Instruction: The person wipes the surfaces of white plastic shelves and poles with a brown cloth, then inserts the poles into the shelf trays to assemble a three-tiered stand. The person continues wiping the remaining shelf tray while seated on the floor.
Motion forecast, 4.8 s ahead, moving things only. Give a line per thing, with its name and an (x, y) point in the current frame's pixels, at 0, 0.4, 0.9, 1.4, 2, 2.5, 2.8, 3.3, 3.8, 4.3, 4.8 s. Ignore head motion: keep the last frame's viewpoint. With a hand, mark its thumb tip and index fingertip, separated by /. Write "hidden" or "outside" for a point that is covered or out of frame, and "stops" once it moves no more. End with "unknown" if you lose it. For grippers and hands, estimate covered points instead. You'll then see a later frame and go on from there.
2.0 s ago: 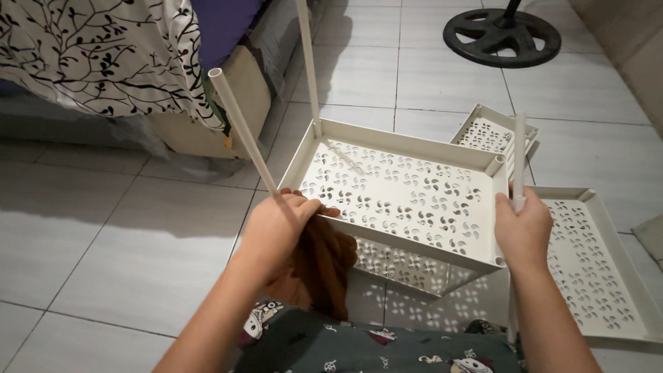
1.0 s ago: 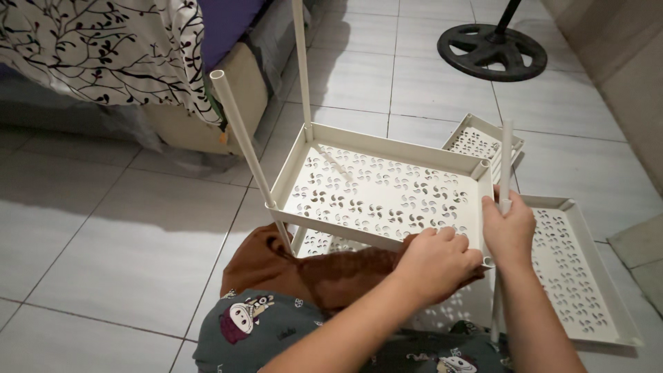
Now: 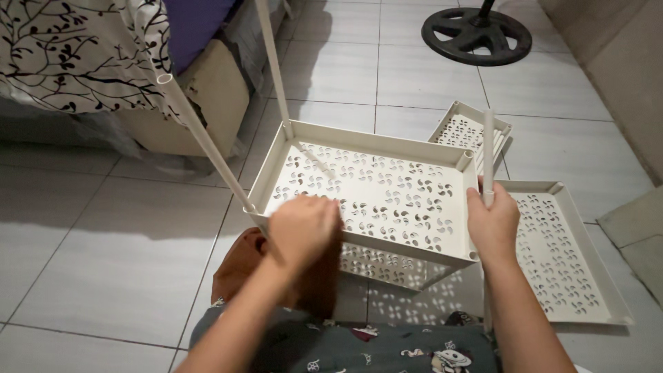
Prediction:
brown cloth: (300, 278) (298, 279) (315, 247) (329, 254) (326, 251) (315, 255) (298, 251) (335, 255) (288, 232) (303, 247) (310, 262)
white plastic pole: (488, 181) (486, 182) (557, 251) hidden hidden (529, 211) (471, 181) (475, 183) (469, 182) (471, 179) (474, 178)
white plastic pole: (487, 285) (487, 290) outside hidden hidden hidden hidden hidden hidden hidden hidden
left hand: (335, 201)/(328, 213) (460, 251)/(435, 249) (326, 158)/(316, 153) (358, 202)/(334, 165) (354, 200)/(332, 164) (323, 193)/(318, 182) (407, 214)/(383, 200) (386, 194)/(360, 159) (389, 192)/(352, 158) (328, 177)/(287, 156) (436, 244)/(381, 252)
right hand: (472, 190)/(479, 180) (469, 191)/(476, 182) (614, 219)/(589, 244) (591, 282)/(587, 297) (567, 272)/(568, 265) (495, 203)/(505, 197) (462, 206)/(472, 193) (465, 206)/(478, 188) stops

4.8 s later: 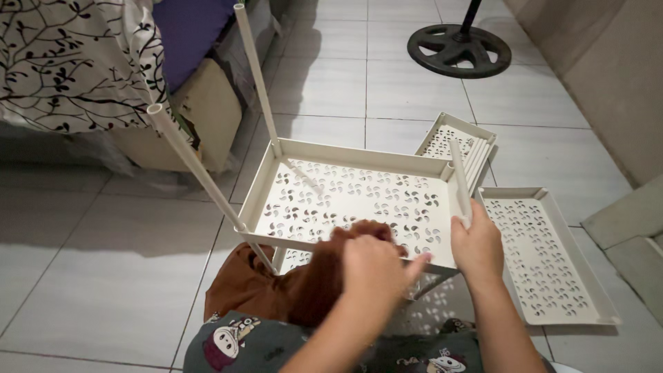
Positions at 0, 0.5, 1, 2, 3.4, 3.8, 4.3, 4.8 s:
white plastic shelf stand: (354, 207) (354, 206) (359, 208) (353, 211) (360, 212) (363, 209) (381, 204) (381, 192)
brown cloth: (306, 280) (279, 284) (267, 278) (274, 286) (274, 283) (284, 285) (226, 285) (262, 281)
white plastic pole: (462, 192) (459, 194) (459, 193) (458, 189) (466, 192) (462, 181) (491, 142) (391, 188)
left hand: (428, 258)/(376, 267) (397, 259)/(378, 251) (358, 229)/(342, 232) (383, 240)/(354, 254) (395, 275)/(382, 256) (289, 242)/(289, 231) (161, 258)/(154, 250) (248, 234)/(240, 226)
right hand: (454, 219)/(467, 200) (453, 221)/(465, 199) (454, 222)/(467, 199) (455, 220)/(467, 198) (458, 222)/(469, 201) (455, 215)/(468, 194) (481, 169)/(496, 169) (389, 208)/(412, 218)

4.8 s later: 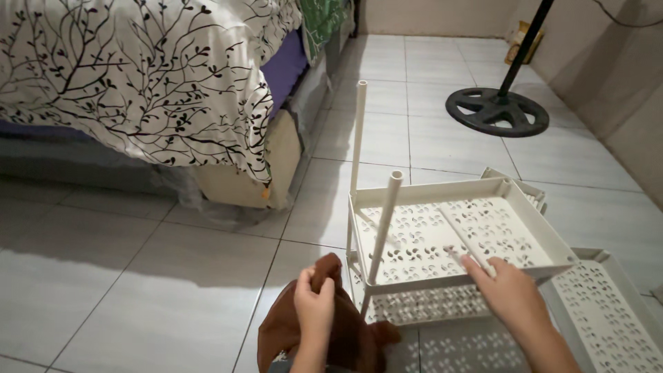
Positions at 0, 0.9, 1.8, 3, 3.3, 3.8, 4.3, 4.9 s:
white plastic shelf stand: (454, 243) (460, 247) (447, 238) (440, 233) (443, 233) (439, 233) stops
brown cloth: (337, 326) (343, 331) (339, 347) (382, 358) (345, 348) (361, 354) (373, 359) (404, 367)
white plastic pole: (466, 240) (657, 318) (497, 301) (488, 286) (489, 285) (483, 280) (484, 279) (486, 286)
white plastic pole: hidden (538, 369) (503, 325) (494, 311) stops
left hand: (325, 277)/(316, 268) (297, 276)/(300, 275) (398, 290)/(401, 269) (380, 280)/(384, 275) (428, 293)/(428, 288) (415, 290)/(421, 283) (404, 299)/(402, 278) (431, 299)/(446, 288)
right hand: (467, 260)/(487, 272) (597, 302)/(578, 308) (488, 296)/(486, 297) (485, 287)/(482, 281) stops

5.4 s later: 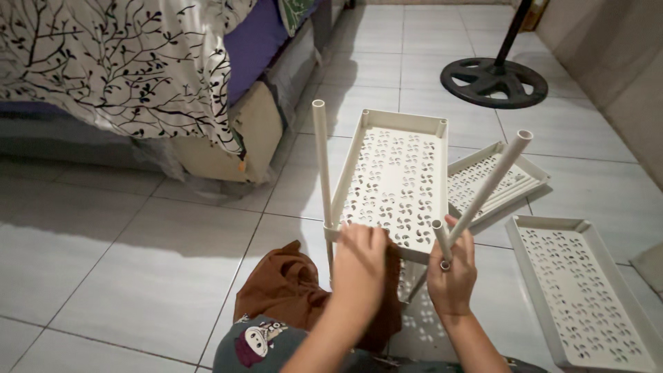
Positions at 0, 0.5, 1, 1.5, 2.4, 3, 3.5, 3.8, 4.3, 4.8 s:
white plastic shelf stand: (393, 192) (385, 189) (413, 192) (406, 200) (405, 191) (409, 192) (408, 197) (409, 192) (406, 194) (405, 196)
brown cloth: (306, 295) (303, 291) (311, 280) (307, 279) (314, 277) (317, 279) (310, 290) (323, 288) (363, 294) (320, 285)
white plastic pole: (442, 240) (451, 224) (518, 201) (553, 184) (502, 236) (510, 241) stops
white plastic pole: (445, 266) (456, 258) (497, 293) (525, 272) (498, 267) (501, 271) stops
left hand: (374, 249)/(377, 235) (400, 273)/(409, 261) (271, 239)/(267, 221) (253, 237)/(260, 227) (461, 247)/(461, 242) (438, 238)/(452, 219) (464, 257)/(480, 239) (463, 255)/(461, 249) (404, 239)/(419, 227) (471, 251)/(468, 249)
right hand: (439, 242)/(438, 227) (445, 237)/(447, 225) (503, 208)/(510, 210) (533, 190)/(532, 184) (490, 241)/(487, 243) stops

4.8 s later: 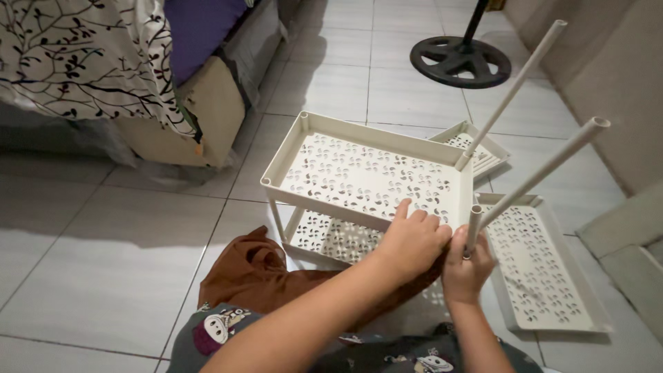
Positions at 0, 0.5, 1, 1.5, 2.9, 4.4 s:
white plastic shelf stand: (371, 184) (369, 190) (373, 193) (375, 190) (369, 191) (322, 161)
brown cloth: (285, 282) (325, 285) (277, 289) (296, 278) (275, 283) (246, 273)
white plastic pole: (473, 228) (467, 232) (474, 233) (477, 226) (466, 233) (334, 58)
white plastic pole: (467, 256) (464, 258) (467, 259) (468, 252) (462, 261) (287, 152)
left hand: (436, 239)/(434, 237) (331, 223)/(341, 212) (389, 240)/(397, 214) (277, 202)/(281, 188) (365, 227)/(378, 216) (271, 193)/(265, 179)
right hand: (459, 229)/(457, 230) (459, 232)/(456, 234) (462, 231)/(462, 228) (463, 227)/(463, 224) (458, 234)/(455, 238) (316, 51)/(318, 88)

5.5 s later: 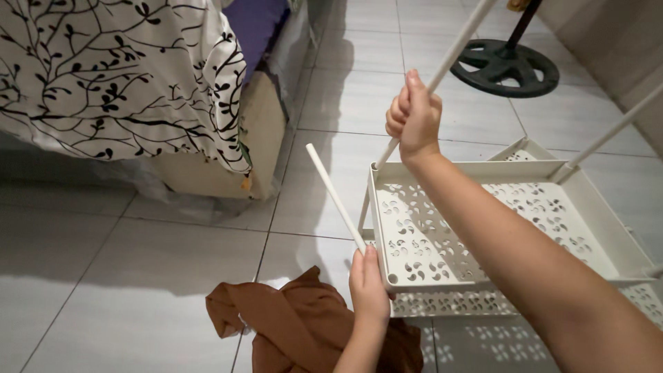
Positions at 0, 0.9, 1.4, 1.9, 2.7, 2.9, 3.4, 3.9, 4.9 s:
white plastic shelf stand: (492, 230) (493, 223) (495, 223) (495, 224) (507, 231) (502, 230) (502, 229) (504, 250) (519, 265)
white plastic pole: (437, 78) (406, 72) (401, 67) (404, 84) (410, 86) (406, 89) (401, 84) stops
white plastic pole: (338, 202) (341, 198) (335, 197) (341, 195) (340, 194) (341, 194) (338, 192) (304, 194) (479, 210)
left hand: (366, 249)/(383, 256) (368, 250)/(384, 256) (365, 247)/(378, 259) (366, 244)/(382, 250) (365, 247)/(378, 261) (364, 247)/(378, 260) (362, 242)/(376, 255) (345, 250)/(357, 253) (349, 263)/(374, 252)
right hand: (415, 71)/(417, 110) (382, 77)/(394, 110) (387, 74)/(390, 86) (389, 72)/(392, 104) (389, 83)/(392, 115) (382, 86)/(394, 116) (376, 86)/(396, 111) (384, 123)/(399, 110) (490, 175)/(470, 233)

